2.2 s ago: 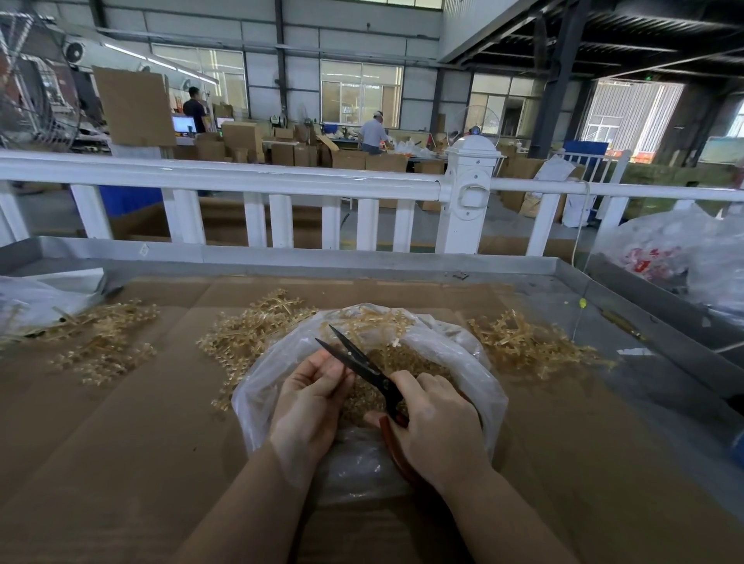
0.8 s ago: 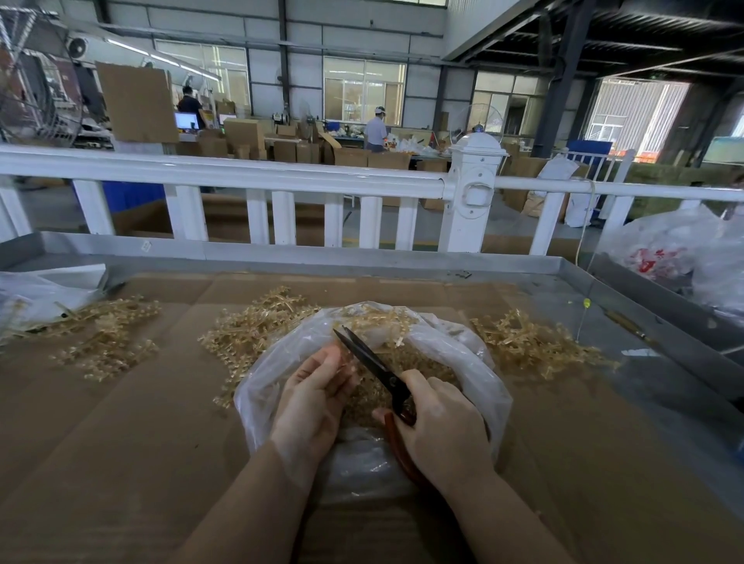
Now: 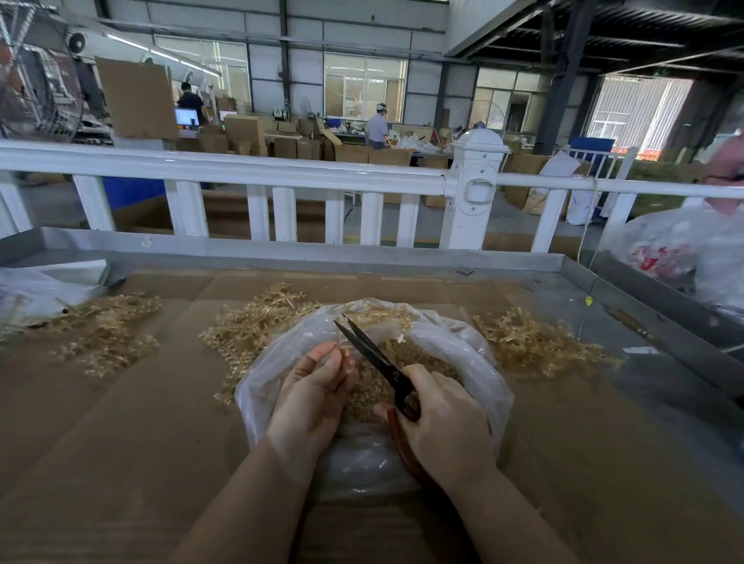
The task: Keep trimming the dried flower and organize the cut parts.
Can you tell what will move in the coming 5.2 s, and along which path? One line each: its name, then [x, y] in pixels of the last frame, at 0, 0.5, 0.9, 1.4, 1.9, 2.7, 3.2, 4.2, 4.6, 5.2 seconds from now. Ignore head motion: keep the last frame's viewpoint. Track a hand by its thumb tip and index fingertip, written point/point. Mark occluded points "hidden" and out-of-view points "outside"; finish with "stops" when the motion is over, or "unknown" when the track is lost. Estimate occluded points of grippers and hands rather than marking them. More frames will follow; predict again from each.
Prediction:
small dried flower sprig: [348, 352] [345, 355] [347, 354] [348, 352] [342, 349] [343, 350] [344, 350] [352, 357] [361, 366] [364, 355]
left hand: [341, 356]/[338, 341] [338, 356]/[338, 347] [344, 353]/[344, 343] [341, 351]/[335, 344] [337, 351]/[335, 339] [341, 354]/[336, 345] [340, 352]/[334, 348] [350, 360]/[355, 341] [364, 370]/[364, 358] [364, 358]/[361, 354]
right hand: [372, 402]/[396, 380] [369, 409]/[390, 377] [369, 406]/[391, 377] [374, 407]/[398, 378] [371, 407]/[391, 378] [366, 406]/[388, 378] [368, 408]/[392, 384] [375, 405]/[394, 375] [373, 407]/[396, 373] [385, 395]/[404, 370]

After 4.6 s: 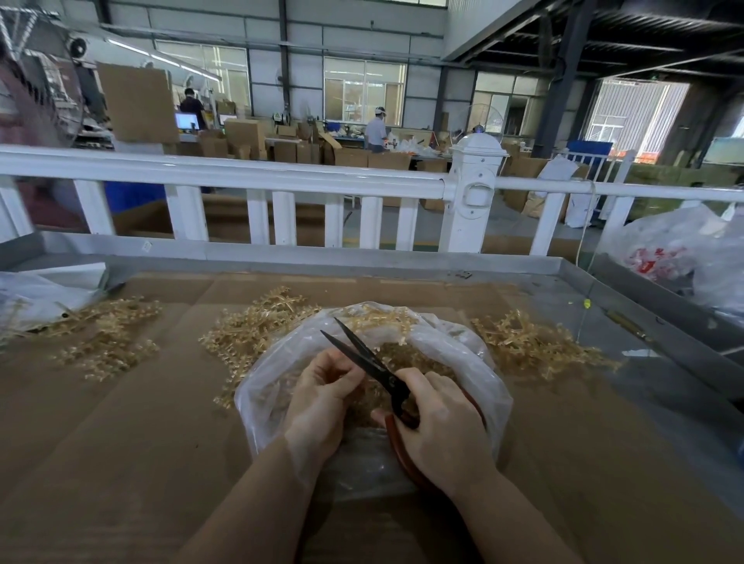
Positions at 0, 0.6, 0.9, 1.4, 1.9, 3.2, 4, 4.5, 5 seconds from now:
red-handled scissors: [396, 388] [406, 381] [401, 386] [384, 350] [383, 351] [407, 342] [395, 367] stops
small dried flower sprig: [359, 370] [362, 358] [351, 351] [360, 343] [366, 346] [357, 345] [346, 342] stops
left hand: [363, 374]/[362, 361] [362, 362]/[359, 357] [347, 354]/[355, 348] [361, 345]/[365, 337] [367, 347]/[373, 341] [349, 344]/[343, 316] [340, 338]/[327, 327] [342, 341]/[333, 308] [342, 345]/[338, 312]
right hand: [372, 410]/[394, 376] [384, 398]/[402, 373] [377, 405]/[397, 375] [356, 360]/[369, 335] [364, 354]/[369, 343] [371, 351]/[388, 346] [364, 371]/[383, 364] stops

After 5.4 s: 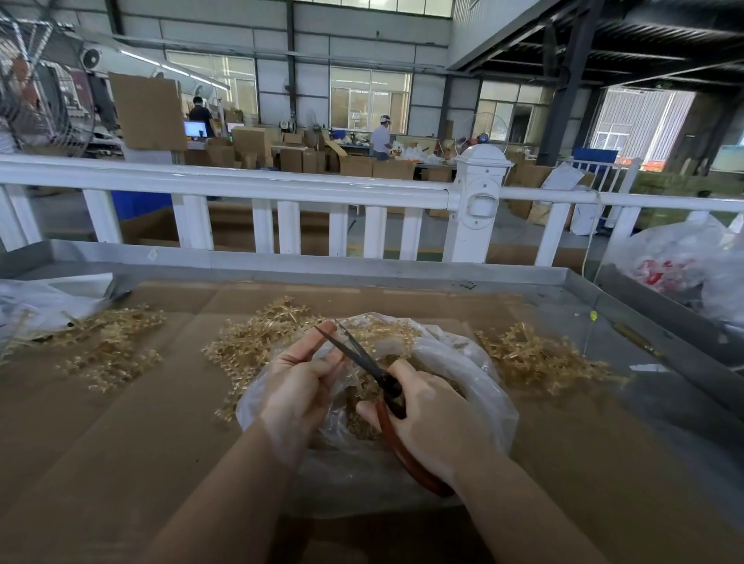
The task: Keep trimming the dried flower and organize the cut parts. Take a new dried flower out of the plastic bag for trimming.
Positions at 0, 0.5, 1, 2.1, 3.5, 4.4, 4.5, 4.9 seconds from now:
red-handled scissors: [388, 385] [380, 379] [381, 379] [386, 381] [417, 374] [418, 374] [416, 374] [412, 379]
left hand: [338, 360]/[339, 327] [343, 359]/[341, 331] [346, 356]/[346, 332] [354, 368]/[354, 343] [367, 344]/[348, 294] [369, 336]/[359, 338] [364, 349]/[359, 333] [383, 397]/[394, 398]
right hand: [356, 398]/[378, 381] [349, 383]/[375, 378] [354, 380]/[374, 371] [357, 382]/[379, 376] [395, 377]/[409, 368] [396, 387]/[417, 370] [395, 387]/[416, 373] [396, 391]/[411, 372]

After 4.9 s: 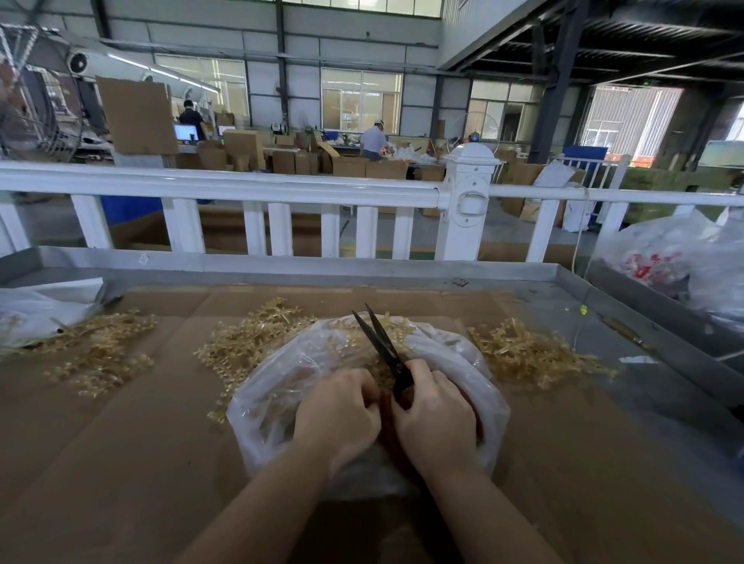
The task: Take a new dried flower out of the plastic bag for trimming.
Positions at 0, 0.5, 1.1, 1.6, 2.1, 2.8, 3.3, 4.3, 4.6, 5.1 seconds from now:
bunch of golden dried flowers: [229, 373] [229, 373] [229, 373] [230, 349] [240, 348] [241, 266] [259, 269] [354, 380] [358, 385] [362, 376]
left hand: [374, 395]/[384, 395] [378, 435]/[377, 444] [362, 398]/[368, 401] [242, 363]/[245, 347] [248, 355]/[248, 354] [256, 265]/[205, 249] [266, 270]/[242, 253] [338, 360]/[330, 358] [344, 364]/[329, 357] [337, 367]/[335, 368]
right hand: [387, 389]/[402, 370] [382, 395]/[396, 363] [385, 400]/[396, 376] [383, 401]/[395, 376] [385, 401]/[397, 370] [387, 412]/[401, 382] [387, 412]/[402, 381] [389, 401]/[403, 381] stops

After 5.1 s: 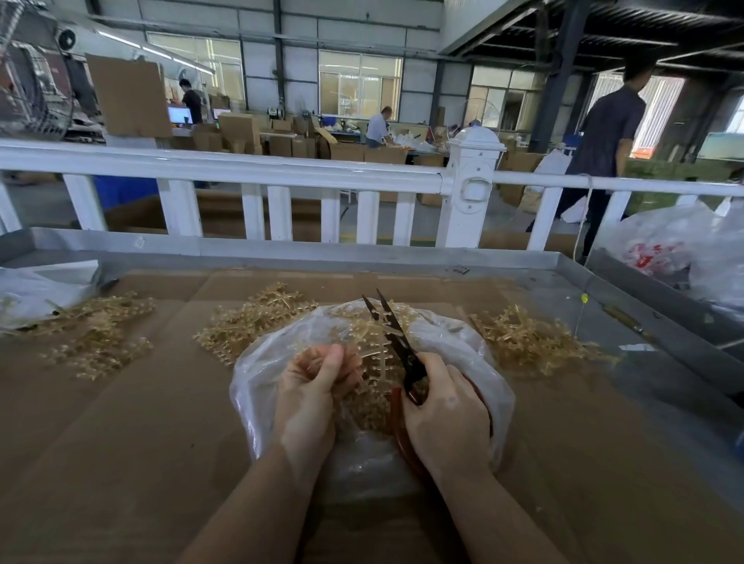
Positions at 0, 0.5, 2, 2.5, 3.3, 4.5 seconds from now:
red-handled scissors: [413, 367] [413, 369] [414, 332] [408, 333] [429, 327] [421, 329]
bunch of golden dried flowers: [367, 361] [368, 365] [379, 339] [373, 344] [381, 348] [382, 355]
left hand: [342, 351]/[341, 352] [357, 356]/[342, 350] [399, 345]/[394, 309] [377, 346]/[364, 313] [381, 388]/[372, 345] [388, 381]/[383, 369]
right hand: [398, 387]/[413, 358] [395, 385]/[411, 360] [394, 348]/[398, 321] [381, 353]/[387, 324] [394, 350]/[411, 319] [390, 350]/[407, 320]

